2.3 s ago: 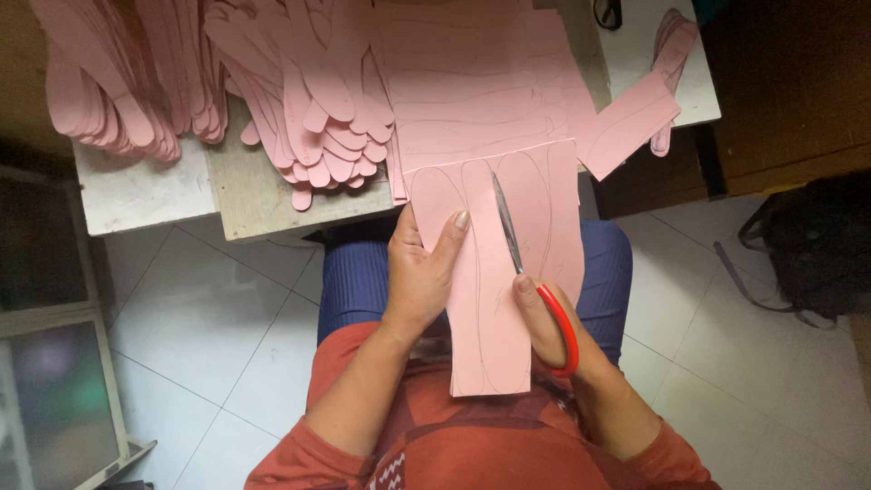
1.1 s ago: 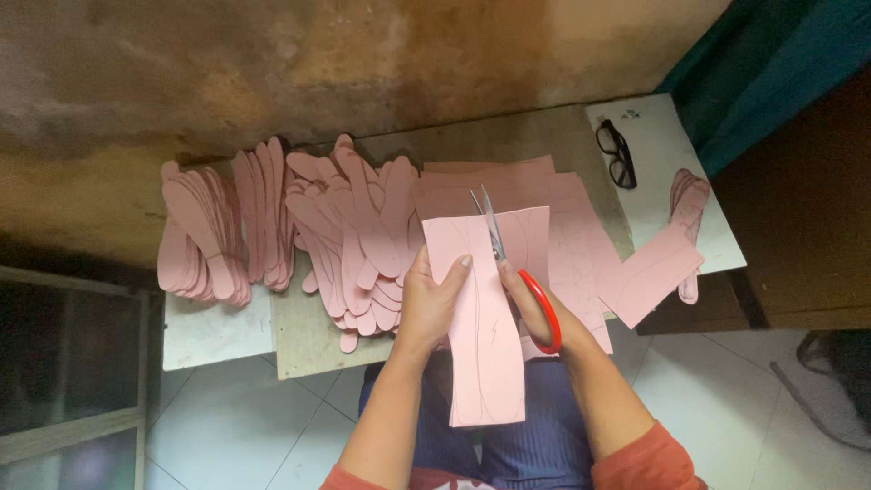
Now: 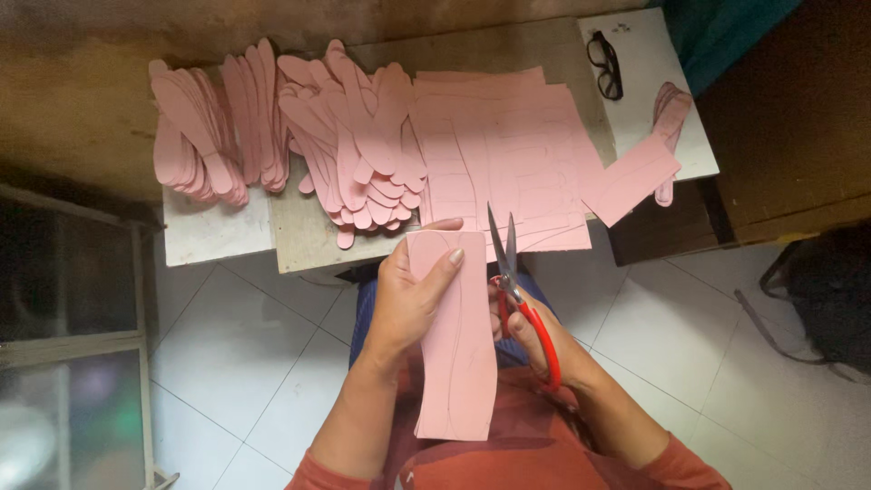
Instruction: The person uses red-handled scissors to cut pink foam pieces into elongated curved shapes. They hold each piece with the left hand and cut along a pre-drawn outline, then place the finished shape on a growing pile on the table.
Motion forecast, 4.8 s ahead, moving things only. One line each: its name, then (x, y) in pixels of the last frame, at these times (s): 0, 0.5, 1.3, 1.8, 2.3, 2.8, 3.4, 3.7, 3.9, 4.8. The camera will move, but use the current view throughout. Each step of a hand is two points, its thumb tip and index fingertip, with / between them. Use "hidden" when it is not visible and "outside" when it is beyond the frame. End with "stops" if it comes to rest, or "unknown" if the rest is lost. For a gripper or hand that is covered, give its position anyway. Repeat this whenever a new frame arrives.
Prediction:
red-handled scissors: (510, 286) (528, 308) (521, 313) (523, 324) (529, 337) (539, 339) (569, 249) (540, 261) (523, 277) (503, 310)
pink foam piece with elongated curved outline: (444, 329) (467, 355) (464, 357) (438, 357) (421, 361) (416, 368) (435, 343) (393, 248) (368, 249) (375, 284)
narrow pink foam strip: (475, 340) (498, 369) (498, 373) (467, 371) (444, 381) (438, 387) (455, 360) (397, 223) (374, 215) (383, 246)
left hand: (459, 255)/(458, 227) (487, 277)/(485, 251) (481, 281)/(477, 253) (473, 292)/(466, 257) (464, 310)/(454, 280) (465, 315)/(454, 293) (440, 282)/(464, 260) (479, 283)/(488, 286) (449, 269)/(452, 266) (468, 280)/(479, 278)
right hand: (511, 319)/(482, 285) (516, 341)/(500, 278) (521, 348)/(484, 285) (524, 352)/(520, 347) (529, 374)/(548, 368) (538, 377)/(567, 368) (534, 269)/(540, 293) (511, 278)/(507, 294) (524, 303)/(488, 295) (489, 350)/(483, 306)

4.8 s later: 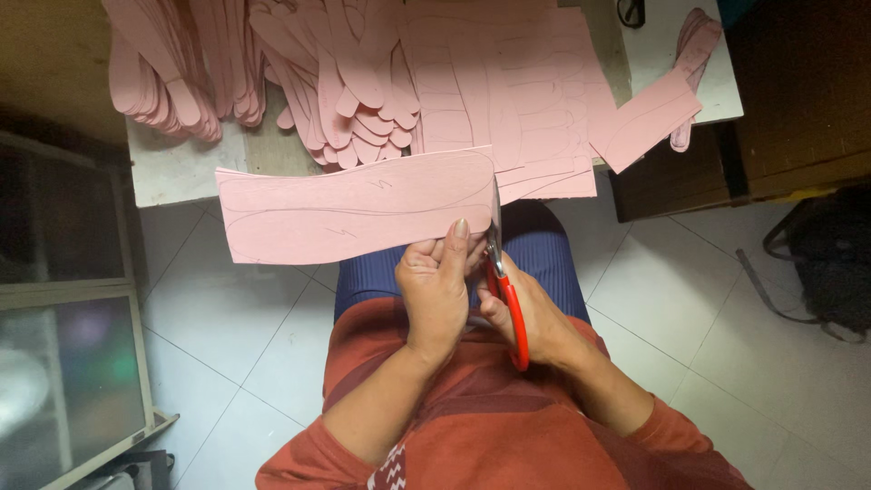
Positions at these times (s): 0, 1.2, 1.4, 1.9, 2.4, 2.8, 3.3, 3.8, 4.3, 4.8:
red-handled scissors: (497, 259) (499, 260) (505, 258) (508, 269) (516, 288) (521, 294) (522, 288) (518, 279) (517, 281) (506, 287)
pink foam piece with elongated curved outline: (359, 229) (355, 180) (363, 177) (369, 166) (380, 157) (390, 160) (410, 135) (439, 131) (427, 144) (412, 144)
narrow pink foam strip: (367, 186) (380, 150) (392, 151) (406, 140) (430, 142) (440, 145) (465, 129) (490, 131) (478, 143) (461, 140)
left hand: (460, 226)/(472, 224) (458, 221)/(454, 206) (470, 231)/(465, 220) (465, 230)/(459, 211) (460, 243)/(460, 215) (463, 248)/(464, 223) (464, 225)/(450, 200) (480, 232)/(463, 202) (454, 214)/(441, 189) (437, 215)/(422, 193)
right hand: (480, 300)/(476, 255) (500, 296)/(477, 282) (508, 300)/(477, 262) (511, 303)/(502, 298) (509, 320)/(528, 316) (513, 316)/(540, 323) (514, 306)/(534, 320) (514, 298)/(524, 318) (513, 300)/(527, 322) (515, 311)/(504, 330)

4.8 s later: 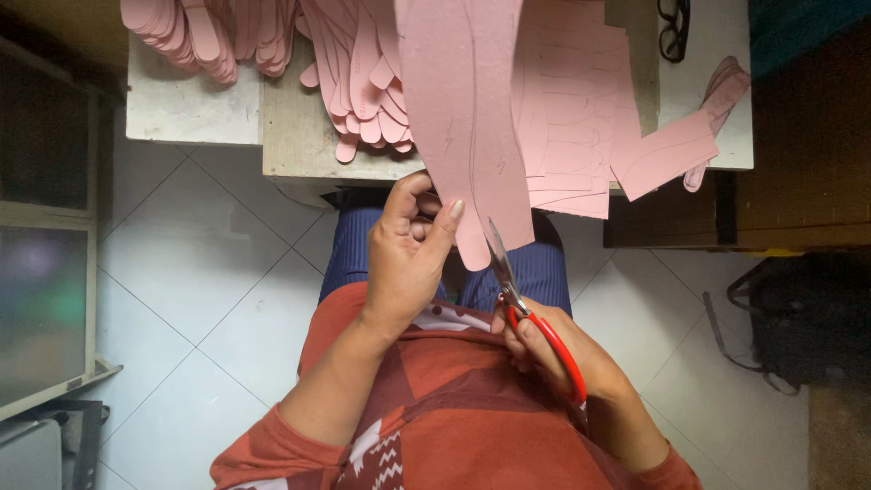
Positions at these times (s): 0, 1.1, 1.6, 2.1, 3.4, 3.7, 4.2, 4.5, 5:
red-handled scissors: (510, 293) (515, 293) (507, 298) (502, 297) (482, 299) (491, 292) (492, 308) (497, 311) (499, 320)
pink foam piece with elongated curved outline: (446, 129) (464, 148) (443, 167) (448, 187) (442, 200) (450, 187) (444, 184) stops
narrow pink foam strip: (498, 136) (517, 155) (491, 171) (493, 190) (489, 198) (501, 191) (497, 188) stops
left hand: (457, 208)/(446, 182) (477, 226)/(470, 196) (458, 196)/(449, 171) (454, 220)/(459, 193) (445, 230)/(435, 189) (458, 219)/(448, 179) (452, 216)/(440, 176) stops
right hand: (518, 319)/(499, 335) (508, 301)/(504, 329) (503, 319)/(500, 336) (507, 334)/(488, 340) (491, 345)/(462, 346) (496, 338)/(466, 344) (484, 339)/(465, 343) (486, 325)/(487, 352) (479, 323)/(481, 336)

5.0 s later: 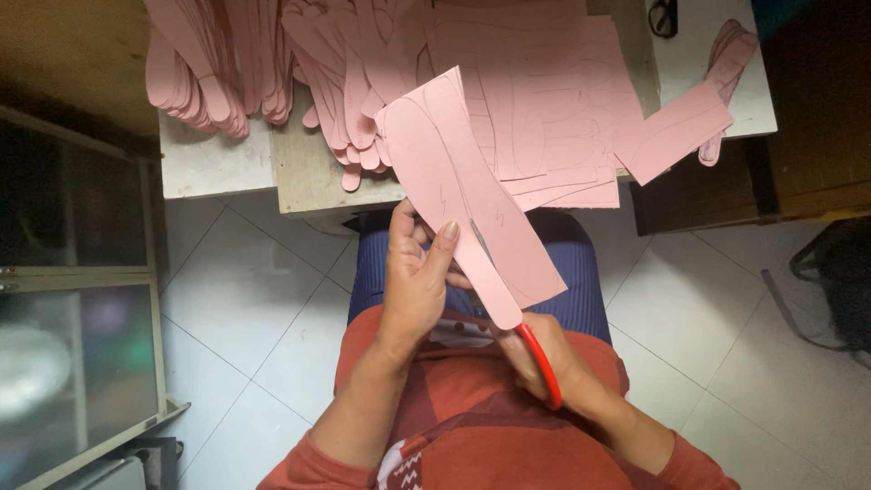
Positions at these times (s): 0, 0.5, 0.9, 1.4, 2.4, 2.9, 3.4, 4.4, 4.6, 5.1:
red-handled scissors: (520, 324) (536, 322) (545, 335) (527, 324) (549, 308) (542, 298) (538, 305) (533, 294) (535, 296) (527, 296)
pink foam piece with elongated curved outline: (440, 201) (452, 222) (452, 221) (433, 210) (479, 247) (478, 244) (463, 242) (497, 278) (495, 277) (489, 282)
narrow pink foam strip: (490, 196) (502, 211) (501, 210) (481, 201) (520, 214) (519, 212) (504, 217) (527, 232) (526, 233) (518, 236)
left hand: (452, 226)/(436, 194) (463, 235)/(455, 212) (465, 236)/(456, 214) (422, 216)/(409, 189) (473, 243)/(464, 220) (467, 240)/(461, 217) (442, 221)/(434, 199) (478, 243)/(474, 221) (477, 243)/(472, 220) (465, 219)/(463, 200)
right hand: (499, 329)/(505, 341) (513, 338)/(514, 355) (508, 327)/(506, 331) (519, 349)/(510, 354) (521, 321)/(500, 307) (521, 315)/(515, 310) (535, 339)/(518, 347) (517, 318)/(497, 297) (517, 314)/(507, 305) (516, 313)/(515, 323)

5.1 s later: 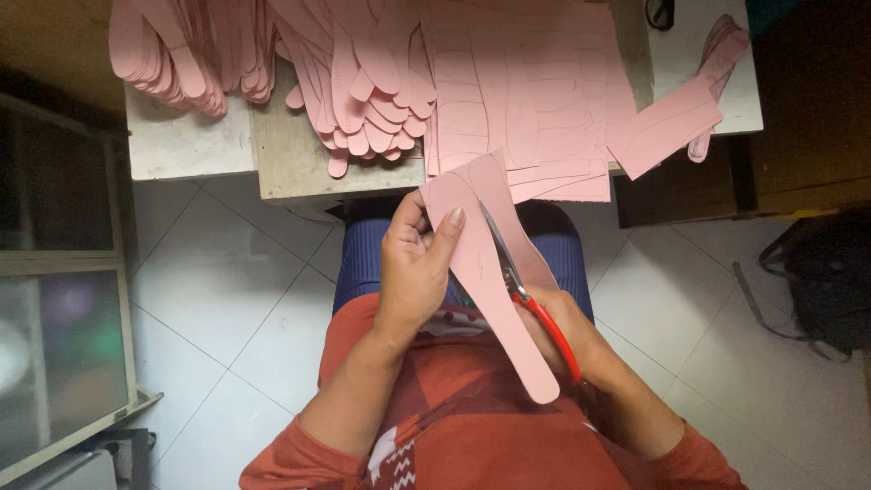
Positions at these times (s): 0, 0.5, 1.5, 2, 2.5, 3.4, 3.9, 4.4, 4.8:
red-handled scissors: (517, 289) (521, 275) (527, 271) (529, 232) (518, 212) (523, 140) (525, 128) (522, 124) (530, 79)
pink foam piece with elongated curved outline: (480, 275) (497, 294) (489, 294) (499, 280) (478, 273) (463, 214) (438, 182) (409, 153) (422, 185)
narrow pink foam strip: (512, 229) (525, 221) (518, 214) (532, 184) (521, 166) (536, 109) (537, 88) (508, 105) (507, 12)
left hand: (458, 210)/(456, 190) (479, 225)/(477, 200) (474, 225)/(474, 204) (488, 209)/(491, 182) (474, 199)/(477, 175) (481, 139)/(489, 113) (476, 113)/(493, 86) (456, 103)/(473, 91) (480, 148)/(494, 119)
right hand: (506, 306)/(503, 316) (506, 294)/(490, 285) (514, 287)/(516, 300) (522, 255)/(500, 261) (511, 240)/(513, 254) (519, 179)/(510, 174) (519, 158)/(524, 175) (521, 149)/(539, 172) (513, 110)/(523, 136)

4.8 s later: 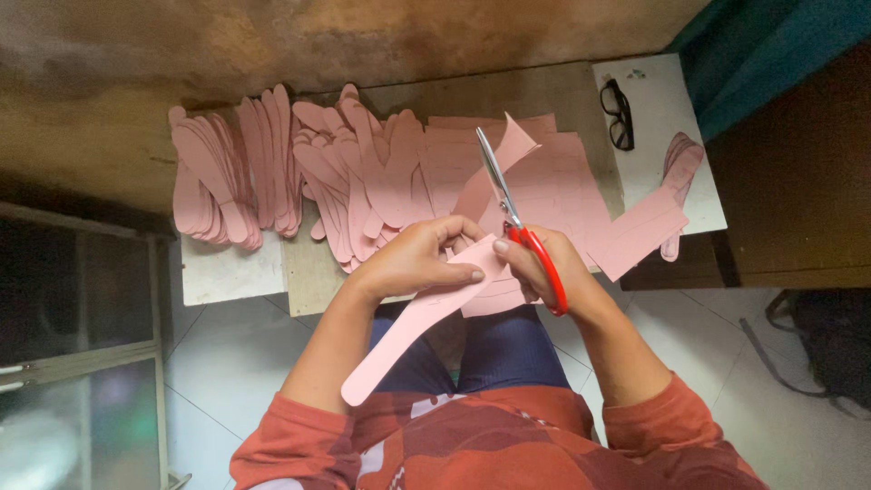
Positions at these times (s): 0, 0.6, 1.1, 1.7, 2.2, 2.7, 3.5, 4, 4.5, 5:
red-handled scissors: (512, 218) (536, 264) (508, 322) (516, 337) (521, 341) (526, 348) (532, 347) (529, 346) (534, 351) (535, 331)
pink foam piece with elongated curved outline: (427, 308) (390, 276) (371, 287) (375, 296) (378, 279) (387, 248) (417, 243) (416, 236) (434, 240) (422, 233)
narrow pink foam strip: (487, 180) (521, 208) stops
left hand: (474, 277)/(485, 248) (468, 272)/(479, 262) (458, 284)/(462, 267) (471, 294)/(476, 279) (468, 293)/(473, 279) (465, 289)/(468, 277) (494, 308)/(484, 284) (493, 310)/(483, 282) (500, 319)/(493, 293) (484, 306)/(477, 278)
right hand: (499, 244)/(511, 261) (512, 289)/(500, 289) (497, 375)/(485, 326) (512, 389)/(499, 352) (522, 385)/(515, 374) (530, 386)/(536, 390) (540, 397)/(503, 348) (533, 389)/(517, 369) (529, 384)/(516, 368) (531, 358)/(530, 372)

